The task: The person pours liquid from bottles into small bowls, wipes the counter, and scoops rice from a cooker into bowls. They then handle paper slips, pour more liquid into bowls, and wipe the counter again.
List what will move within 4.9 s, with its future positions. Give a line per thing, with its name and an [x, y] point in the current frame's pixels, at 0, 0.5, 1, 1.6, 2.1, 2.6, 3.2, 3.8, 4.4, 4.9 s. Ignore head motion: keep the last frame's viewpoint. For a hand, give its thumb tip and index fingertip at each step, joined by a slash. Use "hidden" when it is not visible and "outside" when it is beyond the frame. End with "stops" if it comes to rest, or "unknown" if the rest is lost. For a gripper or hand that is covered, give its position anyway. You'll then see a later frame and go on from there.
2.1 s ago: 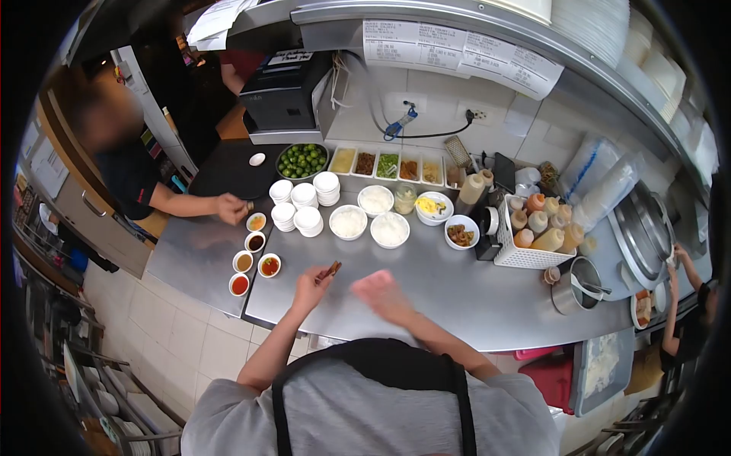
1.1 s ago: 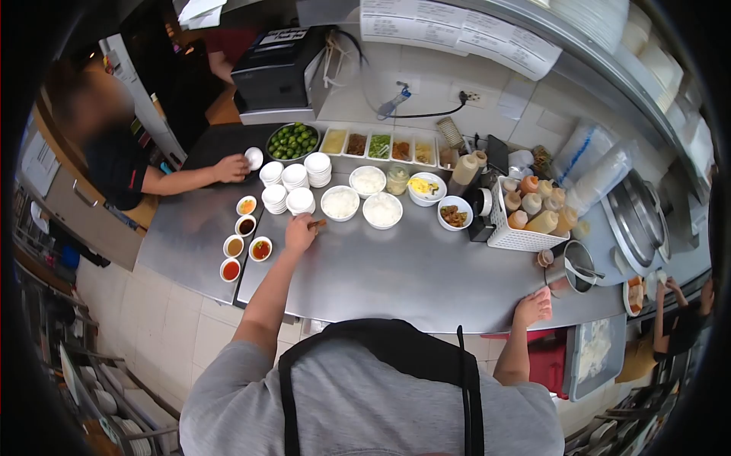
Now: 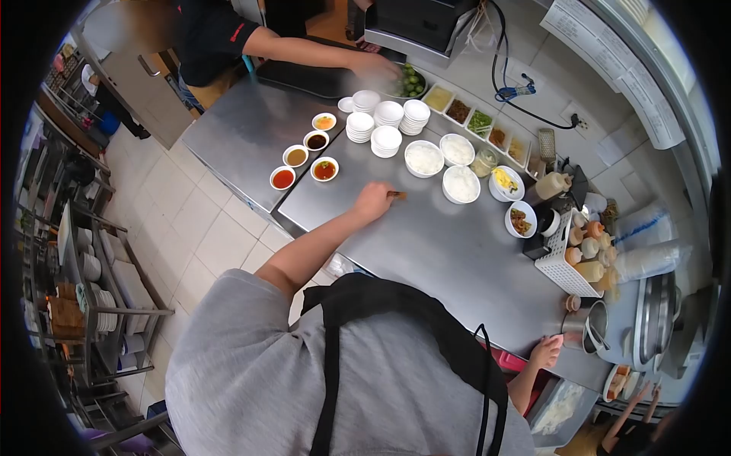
pink cloth: [552, 344] [450, 241] [510, 263] [512, 264] [454, 250] [445, 262] [504, 264] stops
brown clothespin: [396, 195] [400, 183] [412, 179] stops
small white dish: [360, 122] [360, 122] [361, 122] [361, 121] [437, 224] [431, 254] [358, 119] stops
stack of small white dishes: [386, 141] [386, 141] [386, 141] [386, 141] [386, 141] [386, 141] [386, 141] [384, 141] [369, 147] [361, 148]
left hand: [391, 193]/[396, 191] [396, 179]/[396, 168] [376, 130]/[372, 129] [372, 126]/[371, 125] [431, 213]/[428, 212] [429, 240]/[430, 236] [350, 118]/[347, 113] [383, 133]/[373, 140] [362, 145]/[362, 145] [374, 135]/[368, 120]
right hand: [546, 336]/[561, 339] [449, 253]/[449, 234] [502, 270]/[506, 254] [502, 272]/[509, 255] [456, 255]/[457, 239] [444, 238]/[440, 244] [484, 269]/[504, 256] stops

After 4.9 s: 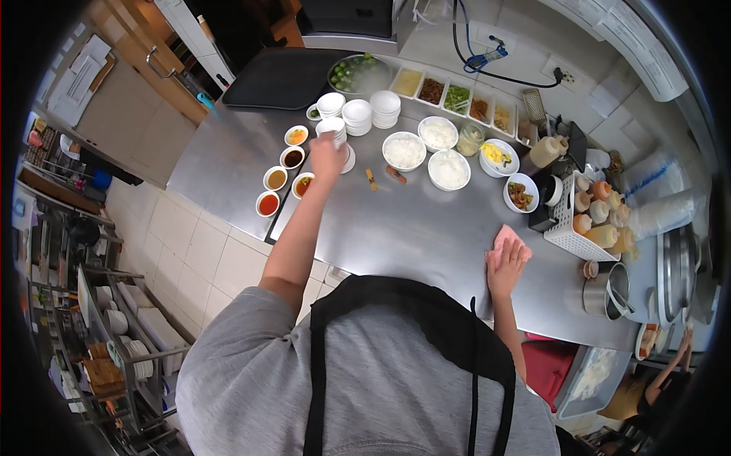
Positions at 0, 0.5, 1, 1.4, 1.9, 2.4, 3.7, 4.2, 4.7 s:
pink cloth: [511, 245] [512, 245] [511, 249] [512, 248] [505, 244] [389, 202] [444, 289] [527, 381] [566, 304]
brown clothespin: [396, 174] [396, 174] [396, 174] [396, 174] [401, 179] [373, 219] [372, 251] [416, 278] [362, 279]
yellow clothespin: [371, 179] [371, 179] [371, 179] [371, 179] [365, 191] [359, 204] [376, 245] [414, 270] [358, 270]
left hand: [343, 142]/[333, 127] [370, 115]/[371, 115] [382, 134]/[375, 128] [391, 162]/[389, 146] [401, 187]/[392, 172] [365, 218]/[367, 210] [375, 255]/[375, 247] [419, 288]/[419, 279] [363, 289]/[362, 280]

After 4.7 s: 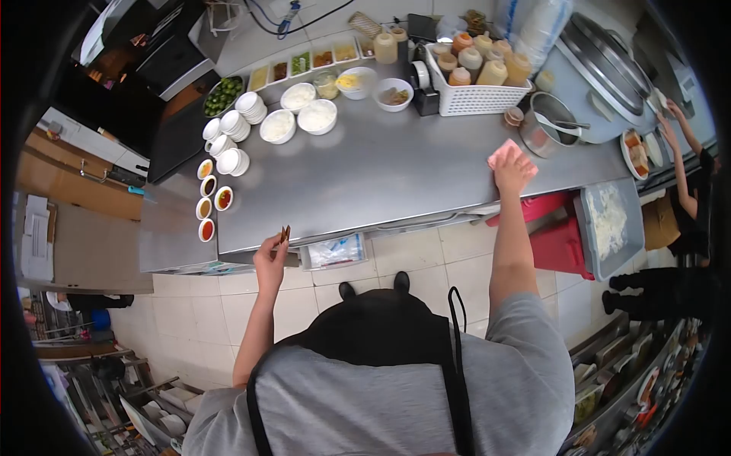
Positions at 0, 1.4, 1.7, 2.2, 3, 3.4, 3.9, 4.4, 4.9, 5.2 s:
pink cloth: [511, 160] [225, 219] [297, 213] [569, 200] [427, 144] [522, 159] [415, 163] [276, 215] [492, 175] [552, 176]
brown clothespin: [284, 236] [221, 253] [268, 225] [361, 203] [350, 217] [338, 210] [300, 207] [270, 173] [280, 172] [281, 179]
left hand: [285, 241]/[282, 235] [221, 257]/[221, 251] [267, 231]/[268, 224] [359, 209]/[357, 203] [350, 222]/[344, 216] [335, 210]/[329, 205] [305, 210]/[301, 206] [274, 176]/[273, 170] [284, 175]/[282, 173] [283, 178]/[277, 173]
right hand: [498, 151]/[513, 144] [258, 206]/[249, 203] [312, 223]/[299, 202] [564, 195]/[567, 196] [405, 154]/[403, 146] [508, 159]/[510, 146] [398, 174]/[400, 151] [276, 228]/[269, 212] [491, 182]/[497, 161] [550, 176]/[554, 170]

